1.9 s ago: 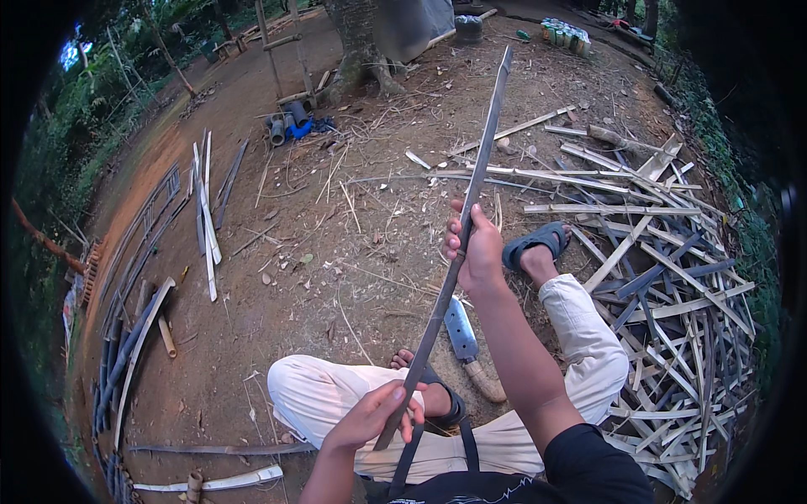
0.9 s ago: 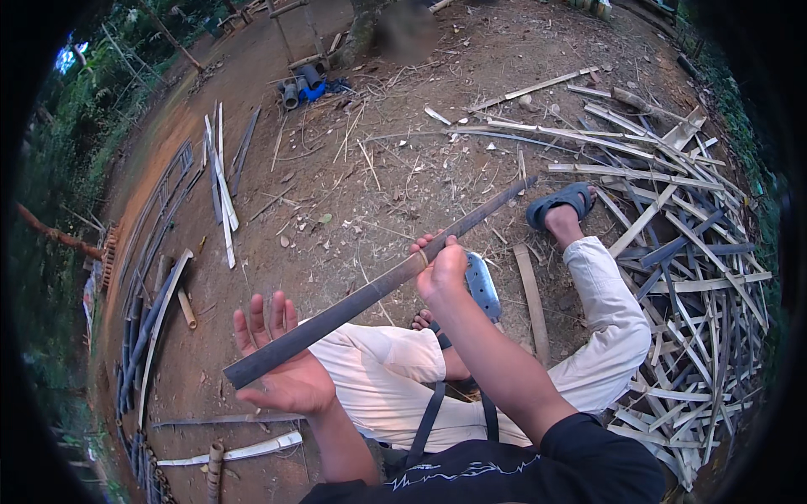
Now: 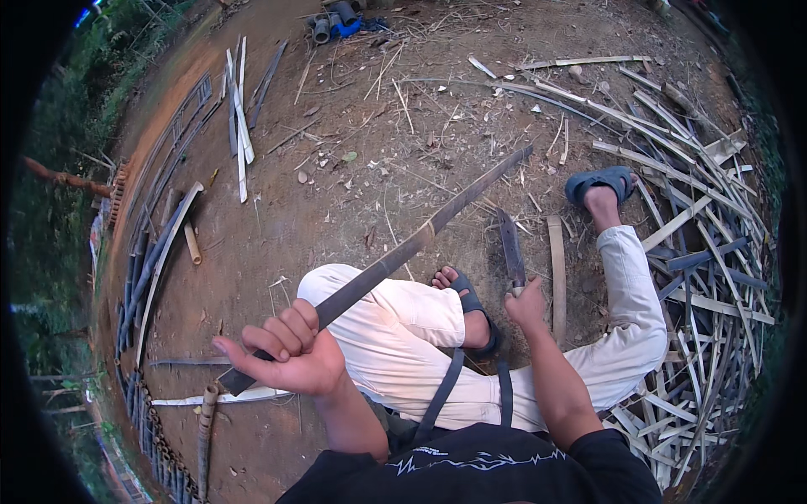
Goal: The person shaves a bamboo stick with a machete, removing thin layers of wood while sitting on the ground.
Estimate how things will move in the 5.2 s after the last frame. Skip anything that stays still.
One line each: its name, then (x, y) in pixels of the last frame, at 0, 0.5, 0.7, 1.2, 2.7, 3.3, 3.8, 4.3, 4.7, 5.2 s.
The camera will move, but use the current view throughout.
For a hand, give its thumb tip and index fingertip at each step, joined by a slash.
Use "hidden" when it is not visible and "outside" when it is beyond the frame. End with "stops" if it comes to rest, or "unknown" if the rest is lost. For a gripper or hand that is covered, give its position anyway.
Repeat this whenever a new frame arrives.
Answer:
long split bamboo stick: (410, 246) (401, 240) (381, 239) (381, 255) (387, 254) (385, 255) (367, 270) (388, 252) (376, 260) (392, 248)
machete with holes in its blade: (513, 258) (468, 239) (469, 234) (440, 241) (462, 244) (477, 250) (416, 274) (464, 242) (437, 276) (480, 258)
left hand: (211, 346)/(272, 358) (212, 332)/(261, 334) (193, 369)/(227, 321) (210, 351)/(243, 355) (216, 352)/(246, 355) (218, 349)/(245, 353) (224, 347)/(250, 351) (213, 348)/(246, 353) (209, 351)/(244, 356) (208, 348)/(239, 348)
right hand: (510, 296)/(532, 278) (495, 299)/(499, 279) (487, 272)/(482, 271) (460, 275)/(459, 286) (472, 284)/(475, 291) (467, 294)/(468, 302) (442, 313)/(444, 318) (467, 291)/(469, 303) (466, 314)/(468, 319) (475, 309)/(476, 316)

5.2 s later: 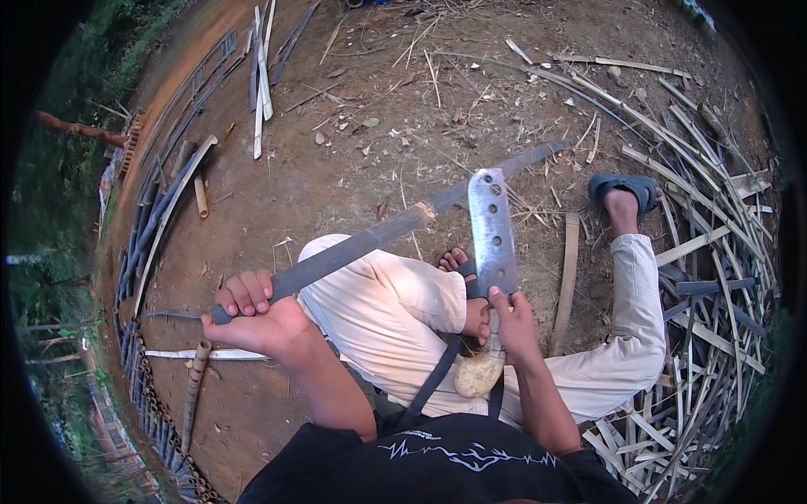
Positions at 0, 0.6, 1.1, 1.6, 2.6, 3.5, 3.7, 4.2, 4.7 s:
long split bamboo stick: (406, 222) (438, 210) (436, 237) (426, 237) (379, 268) (394, 258) (383, 260) (355, 229) (331, 211)
machete with holes in its blade: (496, 246) (423, 258) (472, 242) (472, 242) (489, 217) (548, 191) (524, 199) (543, 190) (526, 196)
left hand: (202, 308)/(233, 311) (186, 324)/(232, 332) (194, 369)/(250, 375) (196, 359)/(247, 365) (132, 401)/(157, 412) (122, 402)/(157, 415) (118, 398)/(154, 407) (128, 297)/(141, 314) (144, 231)/(153, 243)
right hand: (483, 297)/(482, 305) (453, 338)/(451, 313) (523, 313)/(509, 264) (532, 281)/(521, 243) (521, 272)/(516, 238) (560, 224)/(558, 205) (554, 230)/(550, 210) (547, 206)/(547, 210) (533, 212)/(529, 225)

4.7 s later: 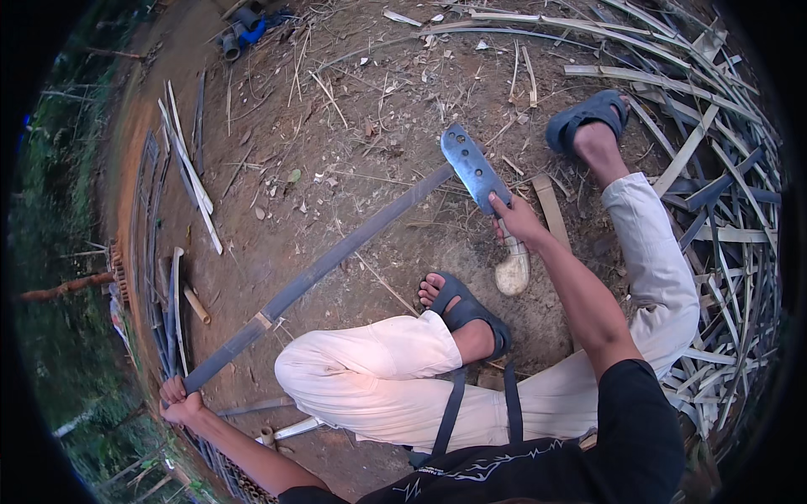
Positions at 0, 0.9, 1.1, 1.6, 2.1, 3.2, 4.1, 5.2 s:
long split bamboo stick: (296, 289) (295, 294) (291, 294) (293, 293) (298, 293) (300, 297) (287, 349) (312, 321)
machete with holes in its blade: (480, 179) (495, 181) (484, 185) (472, 200) (471, 216) (451, 226) (352, 334) (468, 191)
left hand: (155, 395)/(167, 401) (160, 392)/(171, 398) (155, 391)/(167, 397) (158, 393)/(170, 398) (175, 387)/(180, 394) (180, 397)/(186, 399) outside outside/(176, 492)
right hand: (495, 194)/(498, 209) (499, 201)/(501, 216) (502, 198)/(506, 211) (498, 211)/(502, 226) (496, 228)/(501, 240) (483, 228)/(487, 241) (441, 347)/(400, 333) (515, 215)/(500, 184)

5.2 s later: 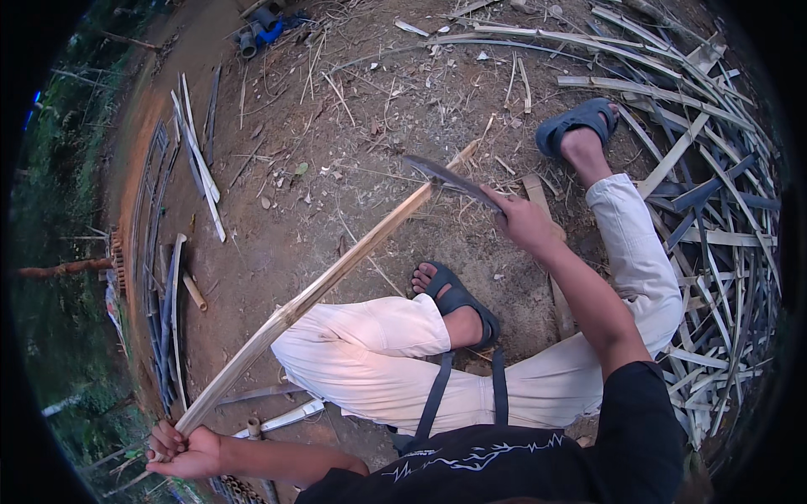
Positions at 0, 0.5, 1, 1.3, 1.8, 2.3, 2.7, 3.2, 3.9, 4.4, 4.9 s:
long split bamboo stick: (310, 294) (307, 284) (309, 286) (307, 285) (310, 291) (309, 285) (309, 291) (312, 289) (304, 282) (250, 278) (99, 213)
machete with holes in its blade: (464, 186) (418, 231) (475, 201) (455, 199) (432, 223) (476, 183) (449, 199) (483, 178) (478, 168) (512, 214) (508, 343)
left hand: (147, 467)/(153, 449) (134, 444)/(147, 436) (138, 459)/(151, 442) (131, 446)/(146, 431) (139, 452)/(153, 438) (140, 443)/(155, 430) (145, 453)/(158, 441) (151, 467)/(154, 435) (149, 458)/(154, 430) (92, 465)/(79, 407) unknown
right hand: (507, 211)/(495, 182) (469, 273)/(449, 237) (500, 236)/(493, 201) (485, 239)/(476, 204) (485, 238)/(474, 204) (497, 221)/(491, 190) (494, 226)/(485, 195) (506, 217)/(503, 188) (510, 199)/(504, 184) (517, 251)/(528, 226) (448, 251)/(453, 216)

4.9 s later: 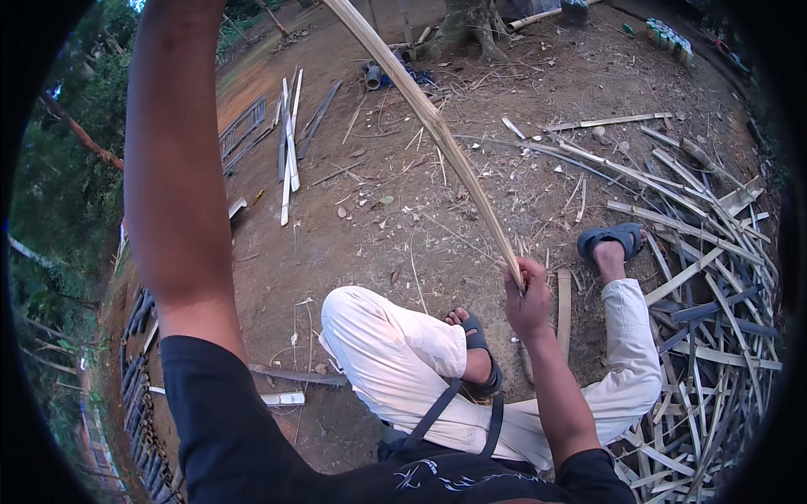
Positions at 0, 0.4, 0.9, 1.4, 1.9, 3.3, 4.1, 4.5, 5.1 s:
long split bamboo stick: (429, 116) (512, 154) (476, 243) (478, 274) (476, 303) (484, 309) (485, 306) (490, 297) (485, 305)
machete with holes in its blade: (526, 353) (526, 353) (526, 353) (534, 300) (470, 345) (473, 336) (529, 265) (527, 262) (544, 237)
right hand: (502, 277)/(515, 254) (505, 221)/(493, 223) (479, 262)/(467, 269) (521, 350)/(539, 336) (511, 373)/(522, 354) (517, 349)/(522, 335) (553, 291)/(558, 287) (552, 289)/(555, 286) (553, 270)/(557, 269)

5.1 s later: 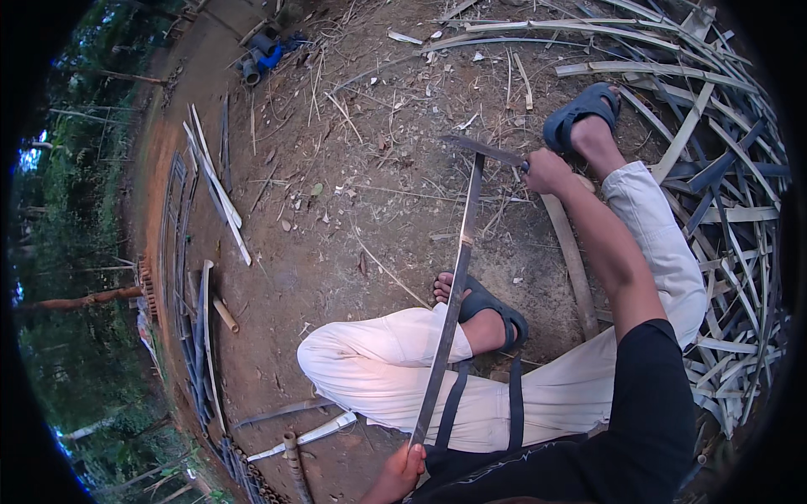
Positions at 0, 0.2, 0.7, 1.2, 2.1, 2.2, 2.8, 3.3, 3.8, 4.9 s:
long split bamboo stick: (463, 265) (463, 264) (463, 264) (522, 262) (661, 298) (647, 299) (621, 304) (618, 327) (614, 351) (618, 323)
machete with holes in its blade: (494, 154) (505, 148) (499, 237) (573, 210) (779, 288) (759, 289) (665, 267) (614, 317) (642, 327) (582, 349)
left hand: (416, 448)/(420, 459) (420, 446)/(425, 456) (417, 430)/(413, 434) (429, 436)/(422, 435) (603, 367)/(600, 362) (591, 361)/(589, 365) (578, 350)/(568, 373) unknown
right hand: (527, 179)/(531, 175) (535, 172)/(541, 168) (532, 266)/(538, 255) (514, 260)/(527, 266) (689, 374)/(666, 368) (690, 375)/(689, 371) (673, 322)/(679, 326) (665, 330)/(666, 331) (659, 363)/(668, 368) (616, 372)/(630, 367)

